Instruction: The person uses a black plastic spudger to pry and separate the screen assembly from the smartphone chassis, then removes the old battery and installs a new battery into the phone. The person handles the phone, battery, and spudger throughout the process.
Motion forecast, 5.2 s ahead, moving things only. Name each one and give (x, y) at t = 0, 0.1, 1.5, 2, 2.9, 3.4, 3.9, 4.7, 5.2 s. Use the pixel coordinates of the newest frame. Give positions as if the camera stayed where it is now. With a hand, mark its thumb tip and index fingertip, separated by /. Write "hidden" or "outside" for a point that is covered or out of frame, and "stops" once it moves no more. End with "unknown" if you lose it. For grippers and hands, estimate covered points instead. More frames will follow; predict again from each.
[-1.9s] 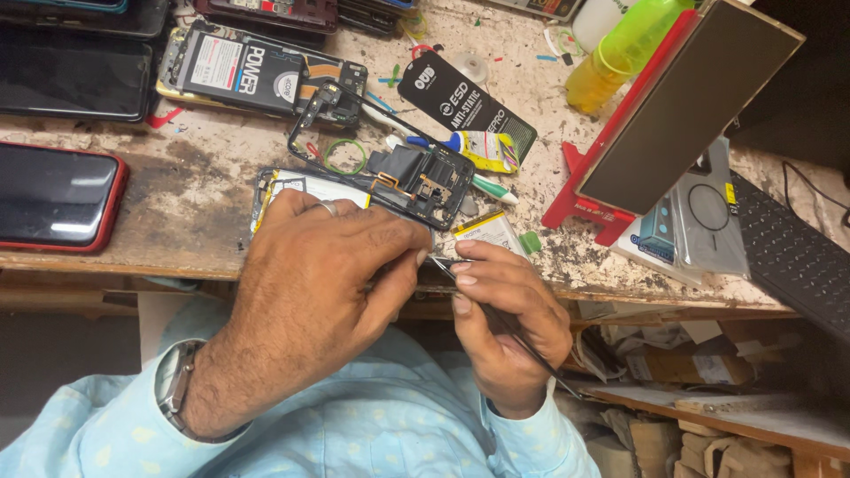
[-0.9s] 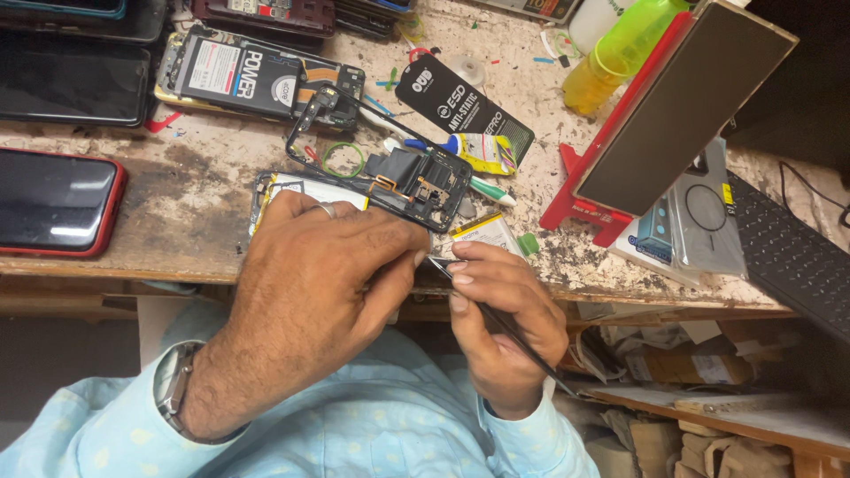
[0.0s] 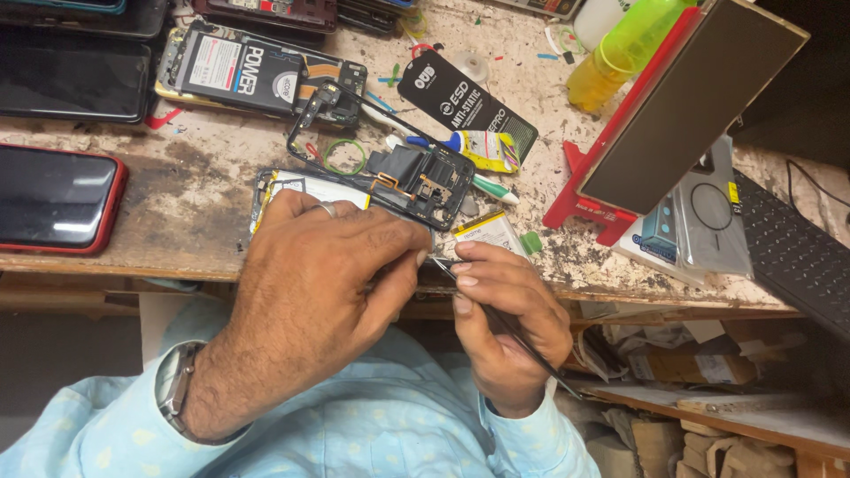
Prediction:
black tweezers: (506, 328) (506, 328) (505, 321) (507, 321) (508, 320) (508, 319) (503, 315) (524, 324) (491, 327)
right hand: (459, 289)/(466, 281) (459, 289)/(467, 281) (458, 285)/(464, 278) (459, 284)/(468, 278) (460, 282)/(468, 277) (460, 281)/(468, 276) (455, 284)/(463, 278) (485, 288)/(500, 263) (454, 289)/(464, 279)

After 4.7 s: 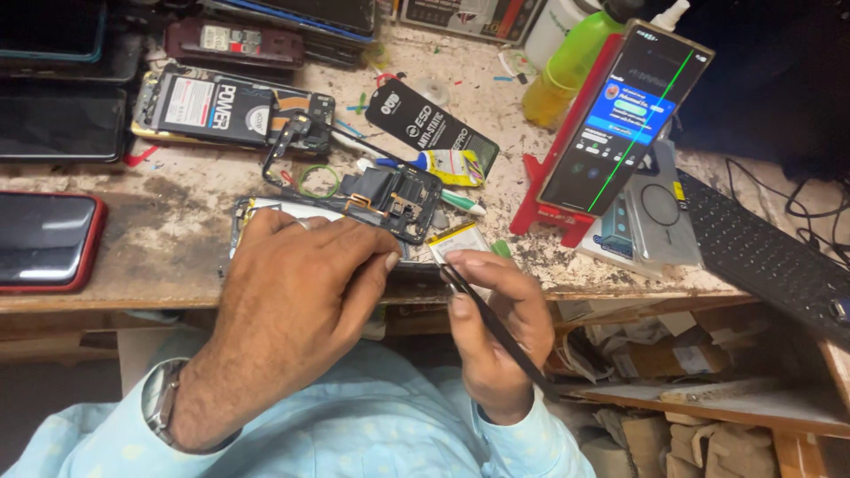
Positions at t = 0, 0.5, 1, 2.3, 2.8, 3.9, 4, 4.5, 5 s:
black tweezers: (495, 328) (466, 333) (467, 334) (474, 329) (473, 331) (474, 320) (474, 318) (475, 319) (504, 316)
left hand: (386, 267)/(387, 257) (387, 268)/(385, 252) (387, 269)/(389, 252) (388, 272)/(390, 257) (388, 274)/(390, 258) (382, 282)/(394, 259) (383, 285)/(395, 260) (388, 280)/(389, 261) (379, 266)/(376, 263)
right hand: (457, 297)/(469, 272) (430, 301)/(436, 290) (428, 300)/(436, 290) (433, 296)/(441, 290) (432, 294)/(441, 291) (433, 294)/(457, 289) (435, 293)/(460, 289) (433, 300)/(461, 293) (451, 291)/(471, 277)

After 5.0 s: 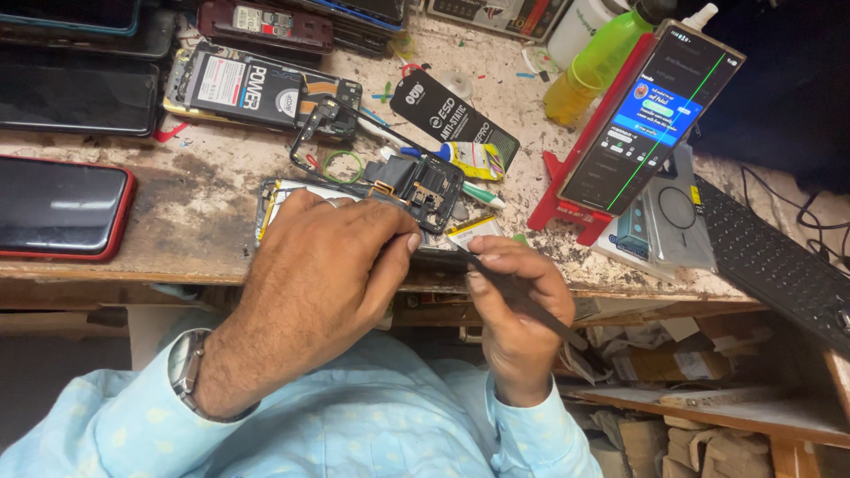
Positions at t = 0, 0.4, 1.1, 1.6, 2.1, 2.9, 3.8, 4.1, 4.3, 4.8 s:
black tweezers: (523, 304) (514, 310) (498, 309) (496, 309) (495, 303) (502, 308) (503, 302) (496, 300) (491, 302) (604, 306)
left hand: (407, 246)/(402, 243) (406, 238)/(399, 239) (409, 239)/(402, 240) (407, 242)/(402, 241) (410, 243)/(404, 242) (408, 243)/(402, 242) (412, 252)/(412, 234) (406, 259)/(412, 235) (408, 258)/(413, 235) (402, 263)/(417, 225)
right hand: (471, 277)/(492, 264) (468, 281)/(483, 274) (454, 288)/(467, 281) (454, 286)/(465, 277) (455, 285)/(466, 277) (460, 286)/(471, 278) (460, 284)/(475, 278) (456, 286)/(471, 280) (453, 287)/(466, 281) (568, 257)/(574, 248)

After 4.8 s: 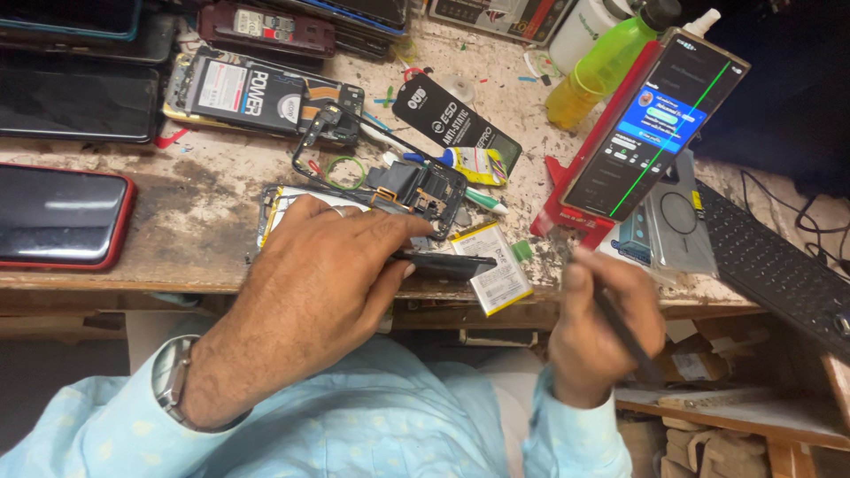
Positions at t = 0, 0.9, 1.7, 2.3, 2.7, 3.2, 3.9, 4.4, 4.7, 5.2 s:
black tweezers: (607, 309) (547, 285) (597, 265) (551, 297) (522, 260) (536, 316) (537, 310) (536, 297) stops
opened smartphone chassis with orange flex cable: (422, 264) (447, 271) (483, 305) (449, 345) (427, 333) (406, 312) (412, 312) (418, 325) (418, 334) (416, 323)
left hand: (404, 268)/(419, 229) (414, 300)/(443, 241) (432, 315)/(424, 226) (455, 314)/(469, 319) (437, 298)/(451, 284) (412, 283)/(423, 261) (415, 286)/(424, 263) (428, 297)/(439, 277) (434, 299)/(445, 283) (424, 283)/(438, 269)
right hand: (571, 260)/(577, 251) (511, 291)/(524, 228) (566, 292)/(568, 168) (527, 325)/(474, 192) (508, 278)/(444, 201) (462, 340)/(478, 281) (462, 331)/(480, 277) (467, 339)/(479, 288) (466, 342)/(482, 289) (466, 333)/(487, 283)

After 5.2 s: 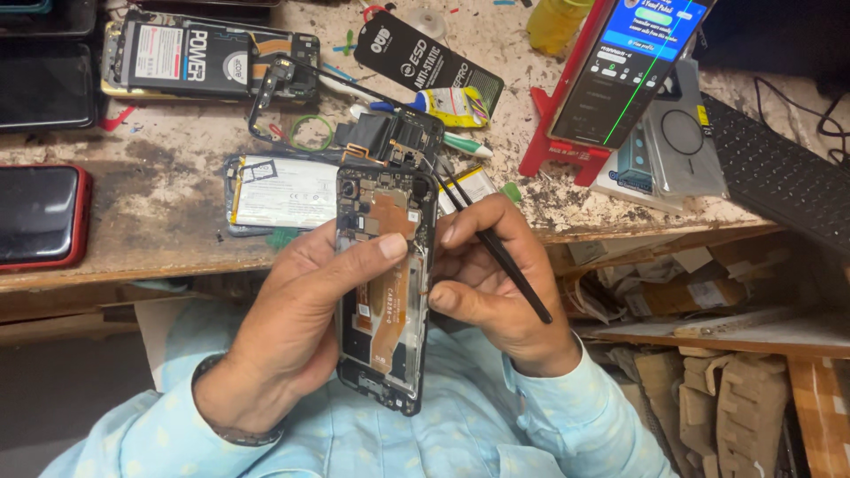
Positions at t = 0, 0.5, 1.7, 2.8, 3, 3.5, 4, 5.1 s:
black tweezers: (497, 247) (493, 248) (513, 253) (534, 185) (528, 195) (503, 194) stops
opened smartphone chassis with orange flex cable: (384, 288) (379, 283) (331, 268) (301, 284) (299, 280) (309, 272) (313, 271) (335, 290)
left hand: (388, 245)/(407, 228) (382, 238)/(396, 224) (317, 229)/(330, 214) (288, 225)/(292, 204) (287, 225)/(292, 200) (307, 225)/(303, 204) (314, 229)/(313, 209) (305, 242)/(315, 223)
right hand: (437, 293)/(457, 236) (431, 289)/(458, 238) (474, 251)/(468, 216) (528, 192)/(542, 175) (522, 192)/(538, 176) (367, 279)/(381, 226) (376, 273)/(372, 236) (378, 268)/(396, 226)

